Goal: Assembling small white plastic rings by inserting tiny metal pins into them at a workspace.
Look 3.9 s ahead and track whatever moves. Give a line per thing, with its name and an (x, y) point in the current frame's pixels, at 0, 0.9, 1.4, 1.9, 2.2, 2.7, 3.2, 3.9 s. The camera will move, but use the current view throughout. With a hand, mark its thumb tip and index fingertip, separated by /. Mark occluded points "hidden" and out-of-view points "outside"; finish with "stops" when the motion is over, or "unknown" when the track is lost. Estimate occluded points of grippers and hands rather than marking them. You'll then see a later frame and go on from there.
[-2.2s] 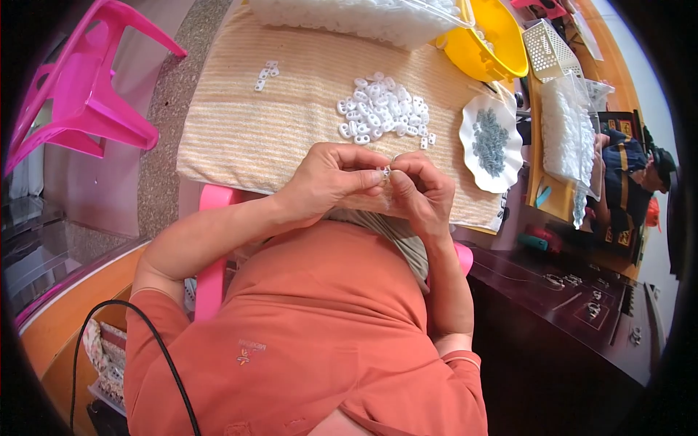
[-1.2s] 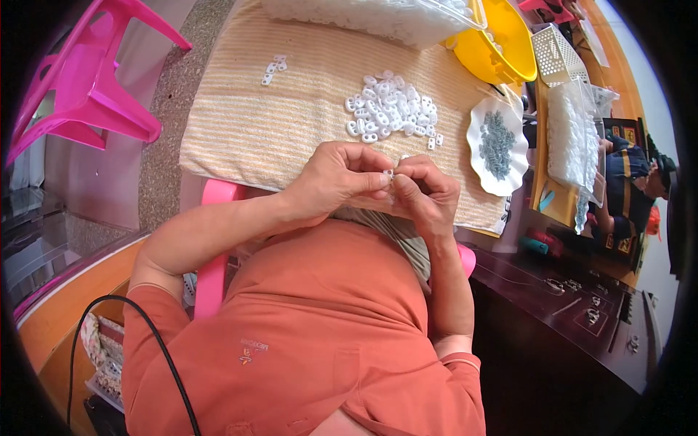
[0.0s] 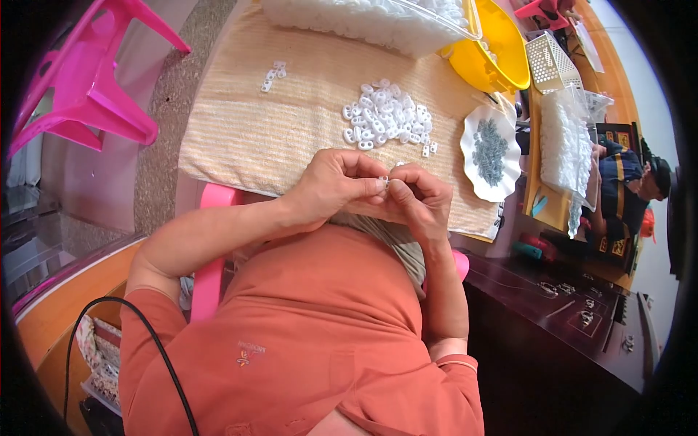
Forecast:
white oval plastic ring: hidden hidden hidden hidden (417, 155) (404, 170) stops
right hand: (394, 181)/(391, 184) (418, 143)/(421, 137) (421, 150)/(424, 144) (426, 159)/(422, 148) (421, 163)/(420, 152) (405, 181)/(406, 158) (400, 184)/(399, 161) (405, 175)/(401, 159)

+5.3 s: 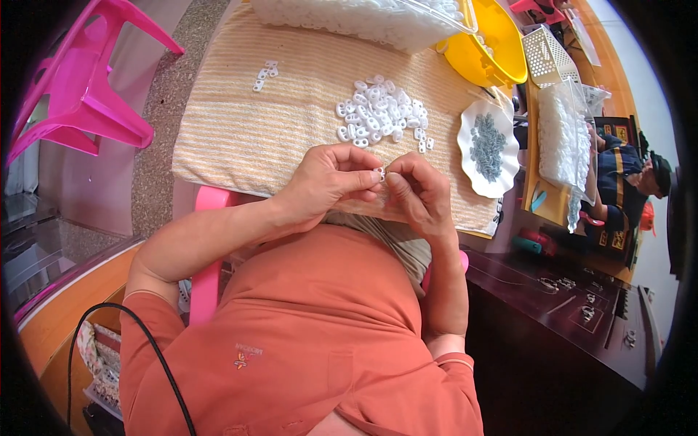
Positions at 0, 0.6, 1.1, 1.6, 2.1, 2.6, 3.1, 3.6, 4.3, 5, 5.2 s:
right hand: (390, 177)/(391, 177) (392, 182)/(395, 178) (387, 184)/(388, 176) (389, 177)/(389, 175) (392, 174)/(389, 174) (391, 175)/(389, 177) (388, 177)/(385, 180) (390, 176)/(384, 175) (393, 178)/(393, 157) stops

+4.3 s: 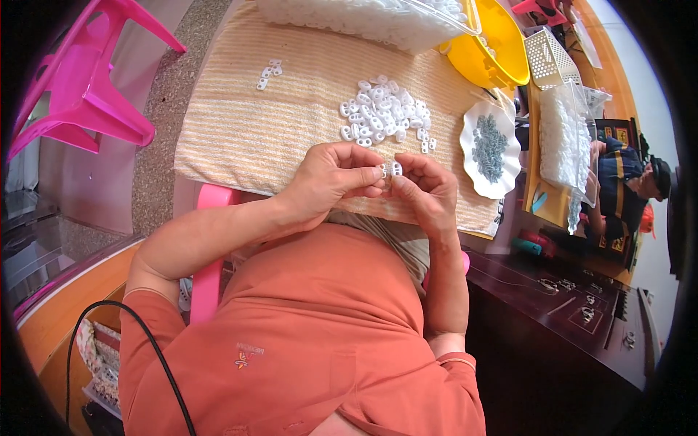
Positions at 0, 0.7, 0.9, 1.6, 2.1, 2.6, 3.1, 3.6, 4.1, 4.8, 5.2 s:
white oval plastic ring: (397, 169) (399, 170) (398, 170) (393, 174) (392, 175) (392, 175) (394, 176) (392, 180) (388, 182) (395, 175) hidden
right hand: (396, 177)/(395, 157) (399, 180)/(398, 157) (398, 181)/(397, 158) (393, 183)/(392, 162) (391, 185)/(390, 164) (393, 186)/(389, 164) (395, 186)/(391, 165) (392, 192)/(392, 168) (385, 196)/(386, 170) (396, 183)/(400, 171) (531, 105)/(537, 96)

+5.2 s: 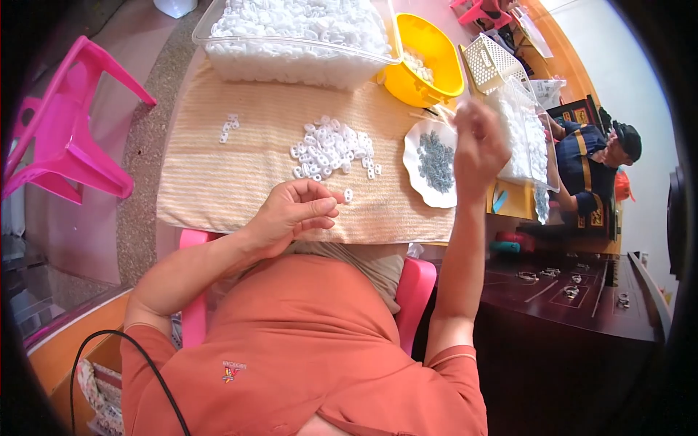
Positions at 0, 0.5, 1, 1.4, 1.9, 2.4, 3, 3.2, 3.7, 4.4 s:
small white plastic two-hole insert: (227, 126) (227, 126) (236, 126) (244, 125) (254, 124) (285, 150) (302, 167) (304, 170) hidden hidden
left hand: (330, 201)/(330, 200) (323, 188)/(322, 185) (233, 124)/(226, 121) (228, 121)/(225, 121) (248, 121)/(245, 117) (279, 144)/(284, 141) (294, 161)/(298, 158) (296, 164)/(298, 162) (299, 168)/(303, 165) (302, 169)/(304, 167)
right hand: (461, 111)/(466, 102) (369, 178)/(368, 168) (388, 197)/(387, 188) (406, 201)/(406, 192) (444, 191)/(445, 184) (441, 193)/(441, 186) (428, 181)/(427, 178) (428, 180)/(428, 177) (425, 181)/(425, 177) (418, 187)/(422, 184)

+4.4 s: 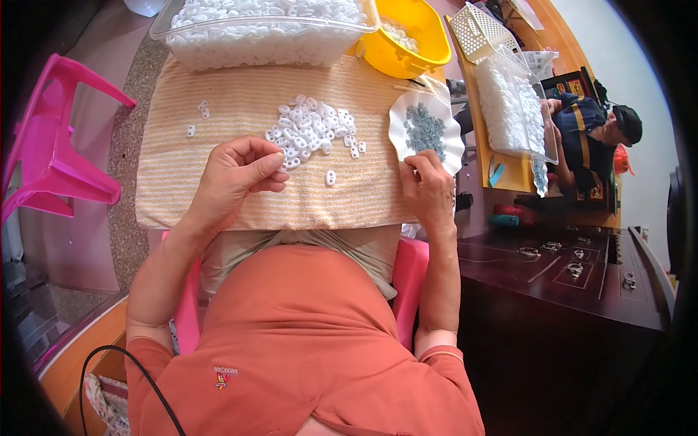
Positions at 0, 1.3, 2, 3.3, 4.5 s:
left hand: (276, 157)/(279, 155) (285, 164)/(284, 160) (285, 167)/(282, 157) (286, 168)/(280, 161) (291, 174)/(284, 166)
right hand: (407, 165)/(410, 162) (422, 159)/(420, 150) stops

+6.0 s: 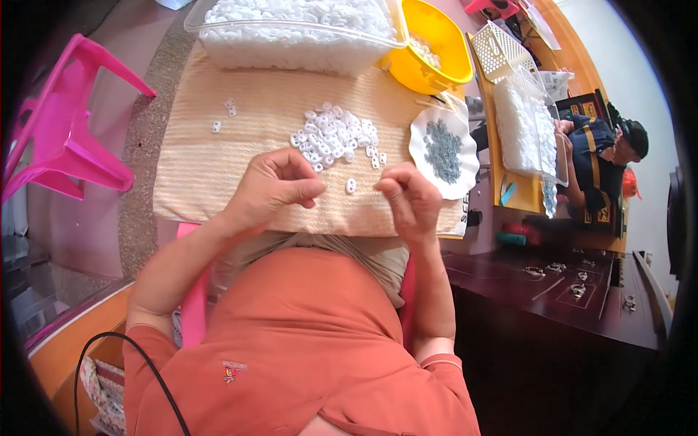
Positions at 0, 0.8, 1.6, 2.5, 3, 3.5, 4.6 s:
left hand: (320, 186)/(312, 182) (331, 209)/(332, 202) (323, 192)/(322, 191) (317, 188)/(324, 178) unknown
right hand: (382, 182)/(384, 184) (343, 203)/(341, 209) (340, 192)/(335, 190) (343, 188)/(340, 185) (337, 191)/(335, 191) (341, 190)/(339, 189) (341, 194)/(341, 192)

